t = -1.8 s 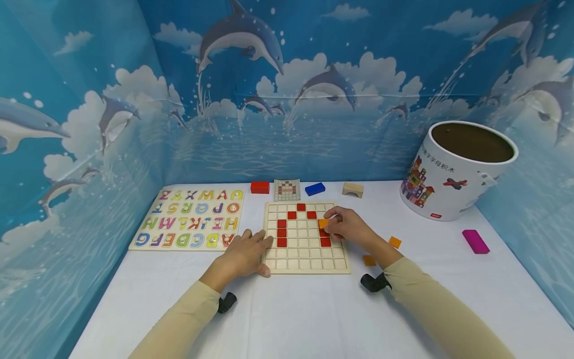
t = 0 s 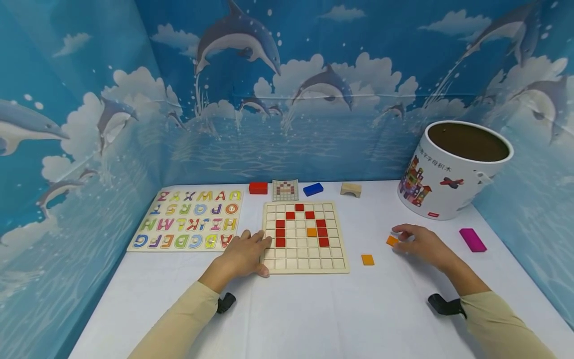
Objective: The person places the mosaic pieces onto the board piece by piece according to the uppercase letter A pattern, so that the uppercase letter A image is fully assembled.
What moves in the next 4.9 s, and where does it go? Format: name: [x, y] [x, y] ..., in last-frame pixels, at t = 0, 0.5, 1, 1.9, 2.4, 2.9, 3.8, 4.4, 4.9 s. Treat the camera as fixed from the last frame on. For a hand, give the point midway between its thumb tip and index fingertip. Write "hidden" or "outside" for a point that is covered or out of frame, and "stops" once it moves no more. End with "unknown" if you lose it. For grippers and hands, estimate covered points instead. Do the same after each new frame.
orange square mosaic tile: [392, 240] [390, 239] [391, 240] [369, 217] [320, 217] [301, 232] stops
right hand: [400, 239] [396, 242] [396, 243] [378, 217] [329, 216] [311, 232] [373, 248] [376, 259] [378, 258]

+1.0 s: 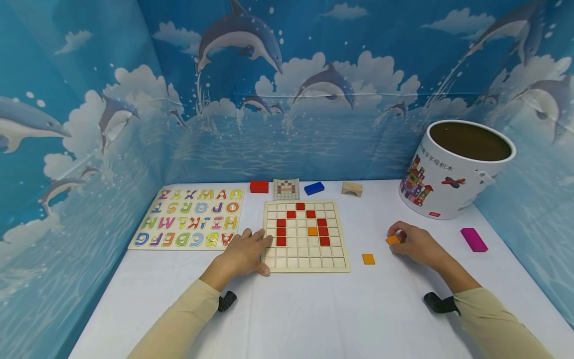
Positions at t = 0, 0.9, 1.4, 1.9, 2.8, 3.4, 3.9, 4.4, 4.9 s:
orange square mosaic tile: [392, 239] [370, 217] [321, 216] [302, 231] stops
orange square mosaic tile: [369, 258] [369, 258] [369, 258] [369, 258] [369, 258] [368, 258] [370, 258] [372, 240] [358, 231]
right hand: [397, 243] [379, 216] [330, 215] [311, 231] [374, 248] [376, 259] [379, 257] [376, 240] [366, 229]

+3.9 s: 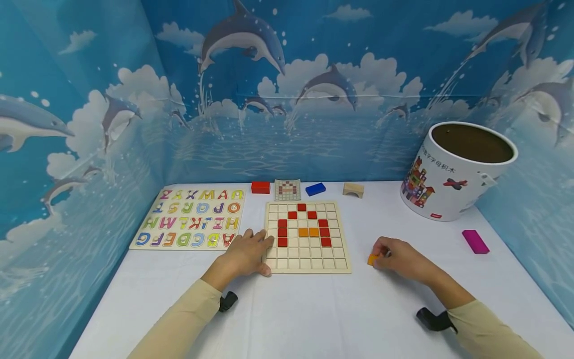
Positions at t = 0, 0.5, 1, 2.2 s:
orange square mosaic tile: [371, 259] [374, 241] [359, 232] [293, 231]
right hand: [380, 259] [378, 241] [368, 230] [303, 233]

